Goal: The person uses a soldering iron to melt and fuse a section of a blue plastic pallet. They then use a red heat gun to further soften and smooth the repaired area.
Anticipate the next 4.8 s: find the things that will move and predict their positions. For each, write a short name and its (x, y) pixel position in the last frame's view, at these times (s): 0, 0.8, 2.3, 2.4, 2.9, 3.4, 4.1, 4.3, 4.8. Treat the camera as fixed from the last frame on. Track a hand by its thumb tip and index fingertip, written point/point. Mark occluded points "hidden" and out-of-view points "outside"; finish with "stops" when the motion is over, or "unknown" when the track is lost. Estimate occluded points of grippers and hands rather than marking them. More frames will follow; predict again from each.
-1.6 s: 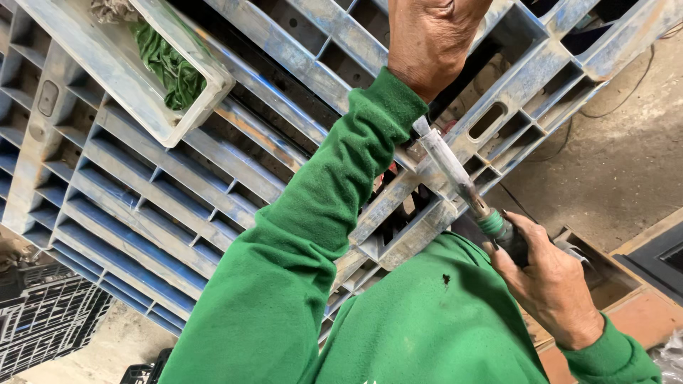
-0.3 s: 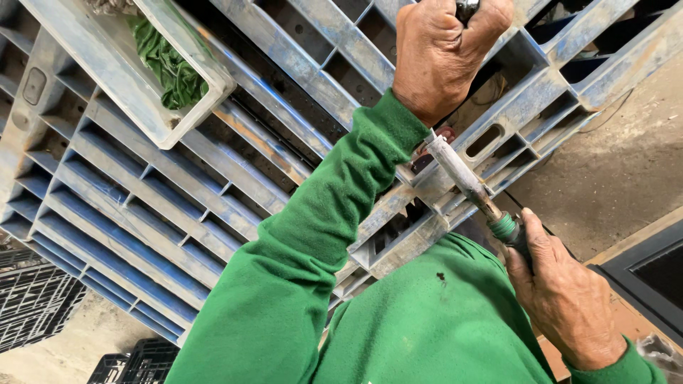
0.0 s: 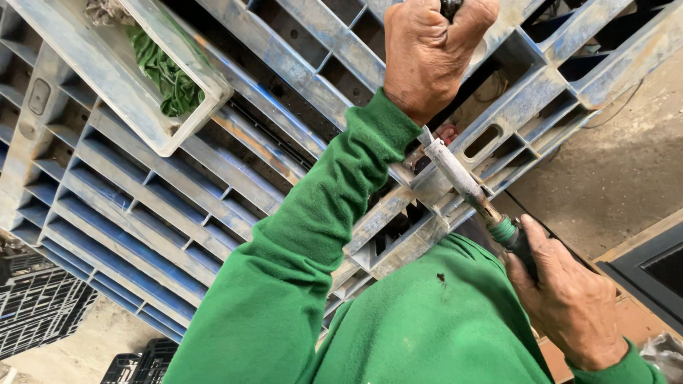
soldering iron with green and black handle: (486, 210) (486, 206) (487, 208) (489, 208) (499, 195) (507, 178) (498, 197) (498, 194) (503, 190)
screwdriver with translucent handle: (450, 7) (448, 8) hidden hidden (436, 14) (419, 26) (427, 22) (420, 29) (424, 23)
left hand: outside/(476, 28) outside/(468, 36) outside/(459, 37) outside/(464, 26) (475, 2)/(466, 18) (454, 24)/(459, 17) (462, 13)/(467, 12) (464, 24)/(467, 8) (460, 9)/outside
right hand: (508, 256)/(526, 215) (506, 256)/(531, 209) (510, 260)/(528, 216) (515, 261)/(534, 212) (537, 245)/(548, 193) (554, 219)/(554, 162) (537, 235)/(538, 194) (536, 232)/(537, 191) (539, 228)/(545, 181)

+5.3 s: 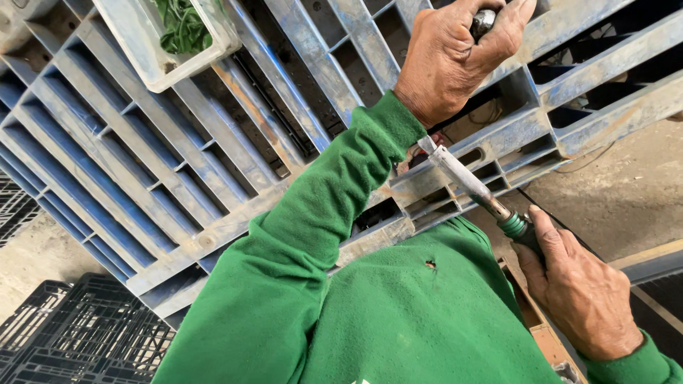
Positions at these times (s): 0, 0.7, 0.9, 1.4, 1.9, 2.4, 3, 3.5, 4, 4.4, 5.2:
soldering iron with green and black handle: (496, 209) (495, 205) (496, 205) (488, 214) (483, 208) (483, 212) (504, 217) (539, 202) (512, 172) (505, 166) (480, 162)
screwdriver with translucent handle: (482, 22) (479, 26) (479, 27) outside (319, 111) (338, 152) (290, 141) (300, 111) (270, 102) (291, 137) (287, 59)
left hand: (524, 19)/(525, 0) (519, 28)/(516, 10) (519, 26)/(515, 13) outside/(459, 10) (343, 100)/(334, 115) (349, 146)/(337, 139) (299, 144)/(287, 119) (324, 115)/(293, 107) (280, 79)/(269, 88) (302, 57)/(274, 59) (297, 46)/(282, 53)
right hand: (520, 251)/(537, 208) (520, 247)/(532, 199) (522, 247)/(532, 200) (516, 261)/(530, 218) (501, 255)/(522, 210) (499, 261)/(523, 214) (530, 277)/(555, 230) (570, 252)/(583, 199) (555, 213)/(552, 167) (548, 207)/(543, 161) (510, 205)/(507, 166)

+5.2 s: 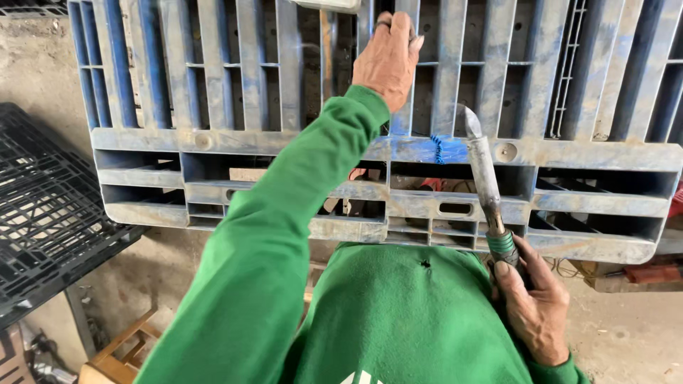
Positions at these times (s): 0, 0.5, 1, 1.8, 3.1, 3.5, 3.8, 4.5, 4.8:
soldering iron with green and black handle: (495, 221) (487, 221) (479, 223) (481, 215) (491, 200) (494, 198) (488, 202) (493, 204) (495, 200)
screwdriver with translucent handle: (408, 37) (343, 60) (377, 59) (408, 44) stops
left hand: (425, 35)/(407, 30) (366, 56)/(353, 35) (437, 44)/(421, 37) (475, 60)/(461, 41) (483, 63)/(470, 43) stops
right hand: (501, 266)/(512, 235) (491, 267)/(505, 239) (487, 268)/(499, 240) (506, 258)/(517, 211) (517, 237)/(528, 187) (517, 236)/(530, 187) (517, 237)/(527, 190) (520, 248)/(530, 191) (527, 241)/(538, 189)

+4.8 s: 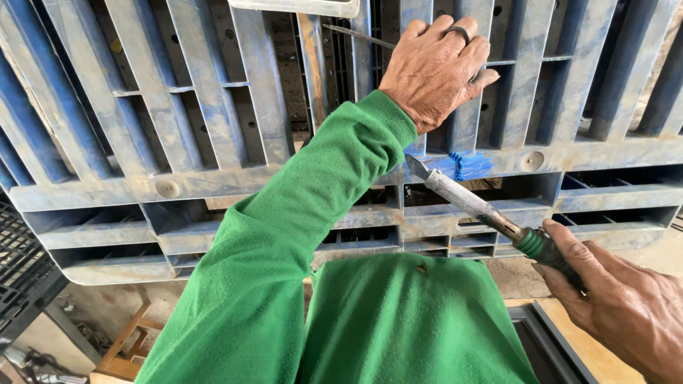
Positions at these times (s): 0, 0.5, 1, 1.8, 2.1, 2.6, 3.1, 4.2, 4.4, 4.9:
soldering iron with green and black handle: (508, 228) (510, 215) (508, 215) (510, 222) (519, 213) (519, 212) (515, 230) (516, 207) stops
right hand: (548, 273)/(556, 218) (547, 251)/(550, 200) (549, 255)/(550, 204) (546, 261)/(556, 210) (551, 254)/(558, 203) (552, 249)/(558, 199) (545, 273)/(557, 225) (550, 244)/(556, 198) stops

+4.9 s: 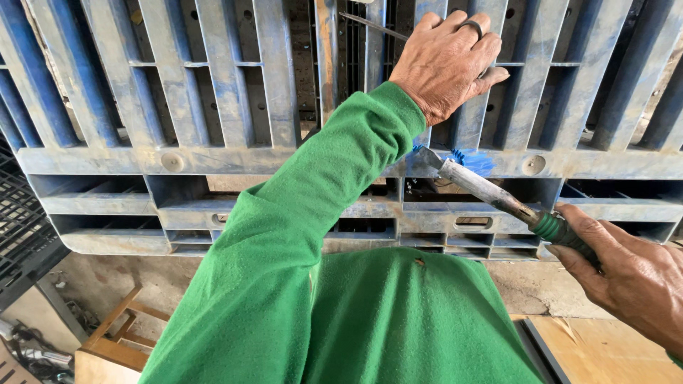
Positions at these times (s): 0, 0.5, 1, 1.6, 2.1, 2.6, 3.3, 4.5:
soldering iron with green and black handle: (523, 213) (516, 226) (510, 221) (534, 192) (537, 168) (541, 172) (519, 237) (495, 234)
screwdriver with translucent handle: (414, 42) (407, 33) (405, 36) (401, 35) (394, 42) (401, 41) (395, 53) (393, 51)
left hand: (506, 75)/(482, 46) (496, 65)/(471, 38) (493, 65)/(472, 35) (492, 68)/(466, 40) (486, 73)/(460, 44) (491, 71)/(462, 44) (484, 74)/(460, 49) (483, 75)/(458, 52)
right hand: (553, 252)/(562, 204) (544, 276)/(560, 226) (538, 272)/(552, 222) (571, 225)/(575, 177) (581, 192)/(568, 148) (597, 205)/(583, 157) (577, 277)/(568, 267) (522, 298)/(515, 286)

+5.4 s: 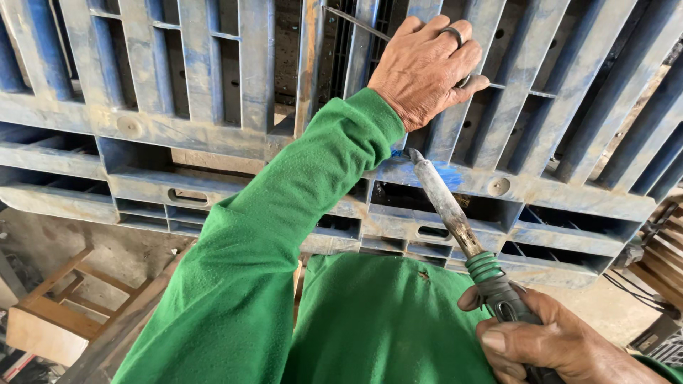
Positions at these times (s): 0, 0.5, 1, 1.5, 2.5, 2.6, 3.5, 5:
soldering iron with green and black handle: (473, 250) (482, 240) (504, 215) (510, 244) (499, 229) (495, 229) (486, 239) (542, 182)
screwdriver with translucent handle: (398, 45) (400, 46) (402, 46) (396, 51) (398, 48) (398, 49) hidden (386, 66)
left hand: (484, 82)/(462, 53) (483, 82)/(465, 53) (479, 78)/(465, 52) (474, 85)/(465, 56) (471, 83)/(460, 55) (471, 84)/(460, 55) (476, 108)/(462, 61) outside
right hand: (487, 331)/(483, 310) (514, 325)/(494, 302) (551, 266)/(527, 270) (554, 282)/(530, 294) (533, 299)/(506, 281) (529, 300)/(502, 281) (540, 320)/(502, 304) (493, 224)/(520, 214)

